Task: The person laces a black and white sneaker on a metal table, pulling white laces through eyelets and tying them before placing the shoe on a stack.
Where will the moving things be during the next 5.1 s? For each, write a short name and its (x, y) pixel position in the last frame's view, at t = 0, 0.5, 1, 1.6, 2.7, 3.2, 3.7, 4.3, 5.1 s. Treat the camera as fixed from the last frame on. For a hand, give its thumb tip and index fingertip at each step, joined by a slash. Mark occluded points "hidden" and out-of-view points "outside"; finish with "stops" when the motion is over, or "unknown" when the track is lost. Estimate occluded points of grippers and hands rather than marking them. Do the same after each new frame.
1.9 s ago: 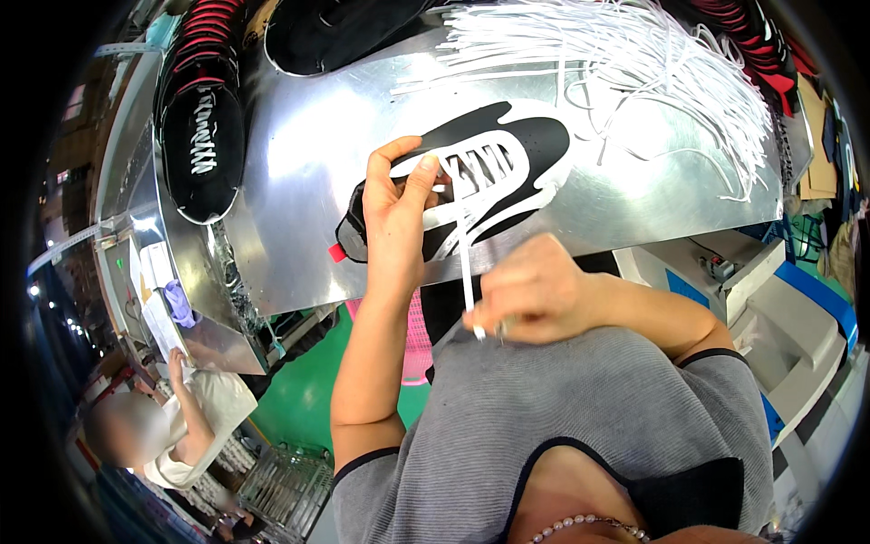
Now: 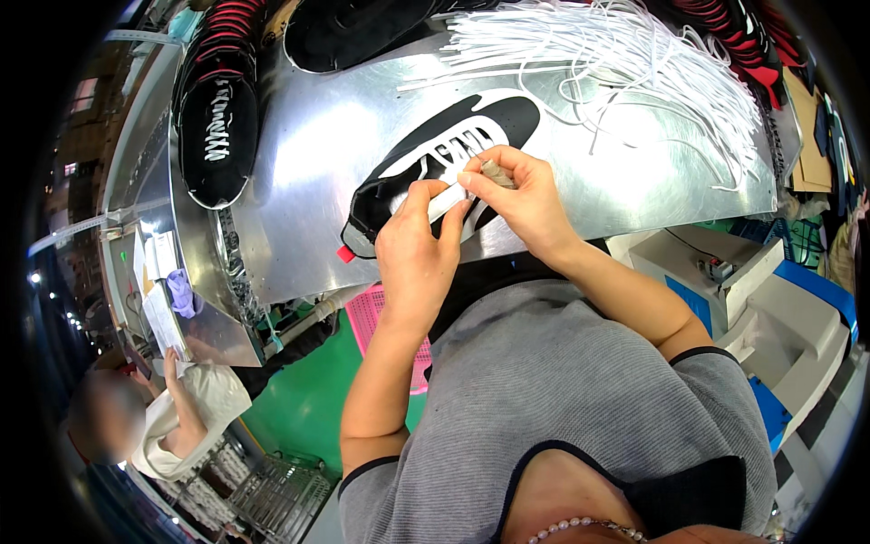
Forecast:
black and white sneaker upper: (438, 170) (442, 164) (439, 168) (444, 167) (435, 202) (349, 229) (214, 146) stops
black and white sneaker upper: (356, 30) (356, 30) (356, 30) (356, 30) (356, 30) (356, 30) (356, 30) (295, 50) (380, 198)
white shoelace: (459, 156) (463, 164) (463, 168) (470, 170) (458, 194) (395, 223) (223, 138) (218, 136) (205, 130)
white shoelace: hidden hidden hidden hidden hidden hidden hidden (538, 173) (489, 156)
small metal thread snips: (495, 173) (513, 201) (492, 197) (494, 197) (494, 204) (429, 241) (474, 93) (590, 150) (479, 182)
left hand: (463, 205)/(441, 191) (462, 199)/(447, 185) (464, 204)/(454, 186) (469, 207)/(463, 188) (405, 260)/(353, 248) (342, 255)/(323, 237) (249, 121)/(237, 94) (224, 92)/(213, 89) (386, 192)/(368, 195)
right hand: (464, 177)/(465, 178) (494, 204)/(502, 197) (487, 201)/(486, 197) (490, 201)/(499, 196) (497, 218)/(493, 198) (424, 251)/(416, 230) (483, 102)/(485, 92) (580, 172)/(555, 150) (445, 197)/(438, 179)

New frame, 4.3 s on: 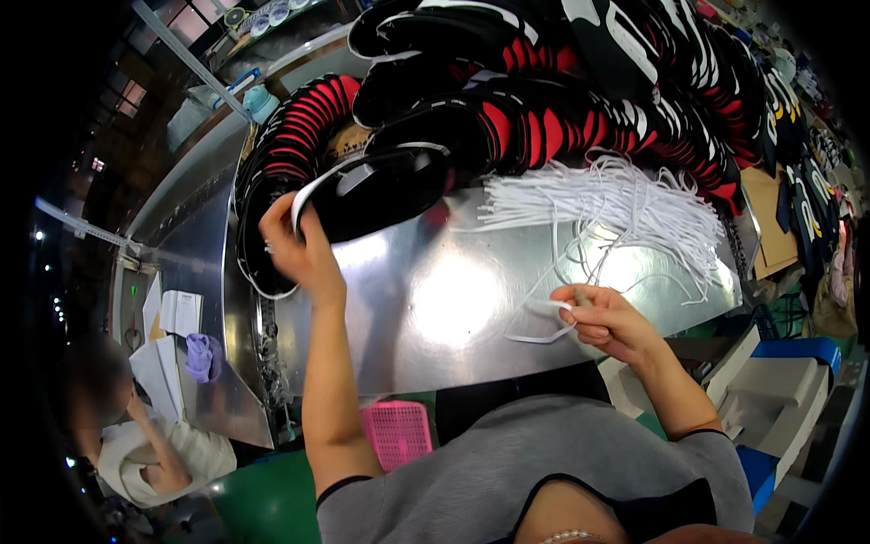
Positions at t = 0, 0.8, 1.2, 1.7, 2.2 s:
black and white sneaker upper: (374, 193) (414, 327) (427, 326) (447, 314) (432, 327)
white shoelace: (544, 316) (506, 301) (475, 312) (480, 328) (490, 345)
small metal thread snips: (580, 296) (498, 321) (507, 314) (512, 338) (513, 325)
left hand: (308, 207)/(299, 199) (425, 323)/(405, 322) (439, 302)/(462, 306) (452, 311)/(463, 312) (465, 328)/(468, 320)
right hand: (573, 313)/(556, 298) (473, 332)/(466, 317) (482, 327)/(477, 306) (492, 351)/(490, 328) (493, 327)/(496, 320)

